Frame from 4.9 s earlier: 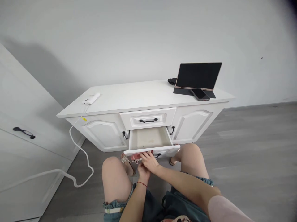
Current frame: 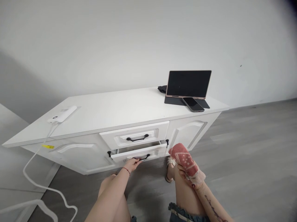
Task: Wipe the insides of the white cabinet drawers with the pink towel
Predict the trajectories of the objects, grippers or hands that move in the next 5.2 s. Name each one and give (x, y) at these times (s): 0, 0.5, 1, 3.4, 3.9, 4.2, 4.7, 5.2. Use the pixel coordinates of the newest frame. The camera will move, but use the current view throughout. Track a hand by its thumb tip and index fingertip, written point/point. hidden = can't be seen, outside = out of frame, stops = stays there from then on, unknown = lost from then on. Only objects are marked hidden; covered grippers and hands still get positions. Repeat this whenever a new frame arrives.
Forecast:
pink towel: hidden (182, 164) (170, 163) outside (175, 215) (172, 204) (175, 190) (180, 190)
left hand: (138, 155)/(138, 154) (137, 151)/(137, 151) (147, 153)/(149, 156) (157, 212)/(136, 172) (163, 220)/(159, 184) (167, 210)/(163, 191) (137, 143)/(136, 143) (135, 145)/(135, 147)

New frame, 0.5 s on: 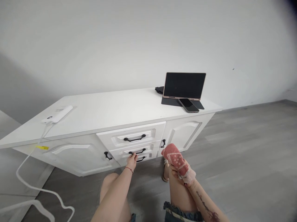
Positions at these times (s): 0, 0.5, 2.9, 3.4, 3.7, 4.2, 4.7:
pink towel: (178, 163) (166, 163) outside (171, 211) (168, 201) (171, 188) (176, 188)
left hand: (134, 151)/(134, 151) (144, 153)/(146, 156) (153, 209)/(133, 172) (158, 217)/(156, 183) (163, 207)/(159, 189) (134, 143)/(133, 143) (133, 145)/(132, 147)
right hand: (179, 160)/(180, 164) (169, 165)/(169, 165) unknown

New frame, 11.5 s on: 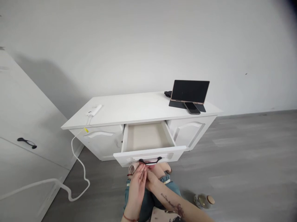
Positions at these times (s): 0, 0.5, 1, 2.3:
pink towel: (147, 158) (143, 162) (186, 153) (178, 161)
white drawer with black handle: (149, 152) (149, 152) (149, 150) (146, 127)
left hand: (141, 171)/(141, 166) (136, 169)/(135, 167) (148, 160)/(148, 159) (145, 129)/(144, 131)

